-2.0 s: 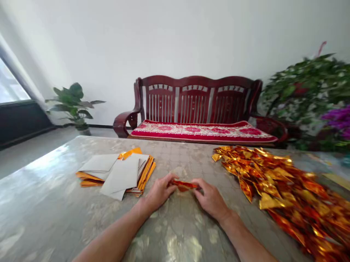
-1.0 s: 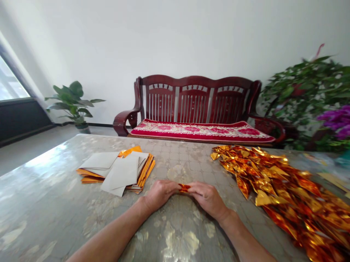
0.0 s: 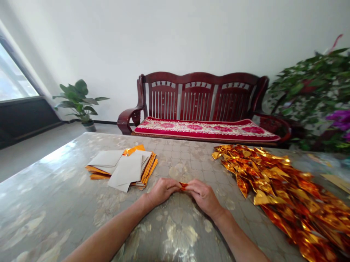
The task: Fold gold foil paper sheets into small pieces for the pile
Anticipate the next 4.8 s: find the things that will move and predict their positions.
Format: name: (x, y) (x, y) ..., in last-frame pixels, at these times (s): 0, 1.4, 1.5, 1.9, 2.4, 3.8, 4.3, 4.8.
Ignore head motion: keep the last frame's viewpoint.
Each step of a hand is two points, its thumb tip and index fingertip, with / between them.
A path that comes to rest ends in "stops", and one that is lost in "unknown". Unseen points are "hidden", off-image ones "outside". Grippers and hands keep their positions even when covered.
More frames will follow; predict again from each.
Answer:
right hand: (188, 189)/(183, 190) (189, 184)/(184, 183) (189, 184)/(184, 183) (190, 184)/(186, 181) (191, 183)/(186, 182) (189, 184)/(185, 186) stops

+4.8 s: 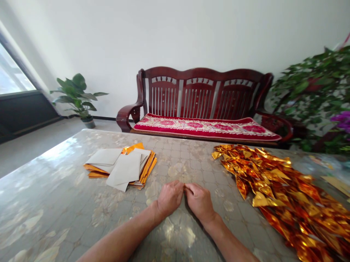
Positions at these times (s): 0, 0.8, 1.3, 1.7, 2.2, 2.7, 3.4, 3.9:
orange-gold foil paper piece: (184, 187) (184, 182) stops
left hand: (181, 188)/(182, 192) (179, 181)/(179, 186) (181, 183)/(183, 183) (179, 182)/(181, 184) (180, 182)/(182, 180) (180, 182)/(182, 184) (180, 183)/(183, 185) (180, 182)/(182, 181)
right hand: (188, 186)/(183, 189) (191, 184)/(186, 185) (188, 185)/(184, 186) (187, 185)/(182, 186) (190, 184)/(184, 183) (189, 184)/(184, 184) (187, 185)/(182, 185) (189, 184)/(185, 182)

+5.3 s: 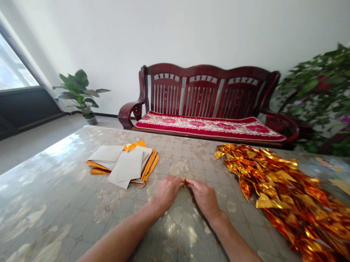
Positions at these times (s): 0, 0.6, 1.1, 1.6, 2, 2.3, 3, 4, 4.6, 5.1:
left hand: (182, 183)/(180, 187) (182, 185)/(182, 190) (180, 179)/(183, 180) (182, 181)/(184, 181) (184, 183)/(186, 183) (184, 183)/(186, 184) (185, 180)/(184, 186) (183, 180)/(182, 187) (180, 176)/(179, 183) (182, 177)/(183, 184)
right hand: (190, 183)/(184, 181) (192, 185)/(183, 182) (192, 182)/(188, 178) (191, 182)/(187, 179) (193, 181)/(190, 183) (194, 180)/(191, 182) (193, 180)/(191, 185) (193, 180)/(191, 186) (196, 185)/(188, 177) (196, 184)/(189, 185)

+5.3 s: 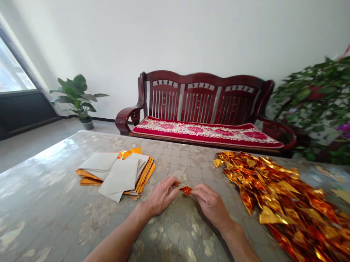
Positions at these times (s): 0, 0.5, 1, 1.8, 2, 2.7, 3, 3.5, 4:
orange-gold foil paper piece: (186, 191) (187, 191) (186, 192) (184, 191) (184, 191) (183, 192) (183, 191) (184, 192) (184, 198)
left hand: (176, 189)/(181, 187) (179, 193)/(185, 189) (180, 194)/(183, 193) (182, 194)/(186, 195) (181, 193)/(184, 196) (181, 192)/(185, 192) (180, 191)/(181, 196) (181, 193)/(183, 201) (179, 200)/(181, 207)
right hand: (197, 193)/(189, 194) (196, 193)/(189, 194) (196, 193)/(189, 194) (191, 195)/(183, 195) (191, 195)/(183, 194) (190, 196)/(183, 195) (189, 196)/(182, 194) stops

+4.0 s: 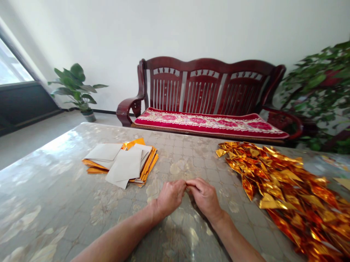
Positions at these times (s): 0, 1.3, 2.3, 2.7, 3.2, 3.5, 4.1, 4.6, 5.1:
orange-gold foil paper piece: (186, 186) (189, 180) (187, 183) (186, 180) (214, 161) (239, 162) (296, 166) hidden hidden
left hand: (182, 187)/(184, 193) (181, 180)/(189, 181) (178, 181)/(182, 185) (176, 178)/(180, 182) (180, 184)/(185, 189) stops
right hand: (190, 185)/(185, 184) (198, 183)/(190, 184) (196, 184)/(191, 187) (196, 183)/(190, 184) (225, 171)/(218, 166) (244, 165)/(237, 162) (301, 168)/(294, 166) (273, 163)/(262, 159) (222, 150)/(217, 151)

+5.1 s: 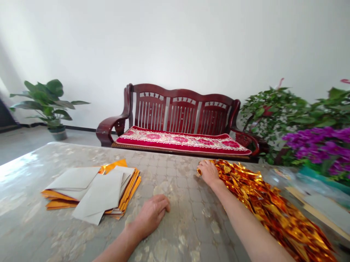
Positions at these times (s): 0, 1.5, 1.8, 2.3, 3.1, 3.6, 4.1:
folded gold foil ingot: (200, 170) (163, 190) (164, 190) (163, 188) (197, 177) (228, 183) hidden
left hand: (164, 208)/(169, 214) (165, 192)/(165, 188) (163, 190)/(163, 188) (160, 188)/(160, 187) (160, 193)/(160, 187) (162, 195)/(162, 190) (161, 198)/(163, 194)
right hand: (202, 168)/(198, 169) (163, 187)/(163, 181) (166, 183)/(165, 179) (169, 187)/(169, 182) (202, 178)/(203, 182) (235, 191)/(232, 180) (240, 217)/(229, 214)

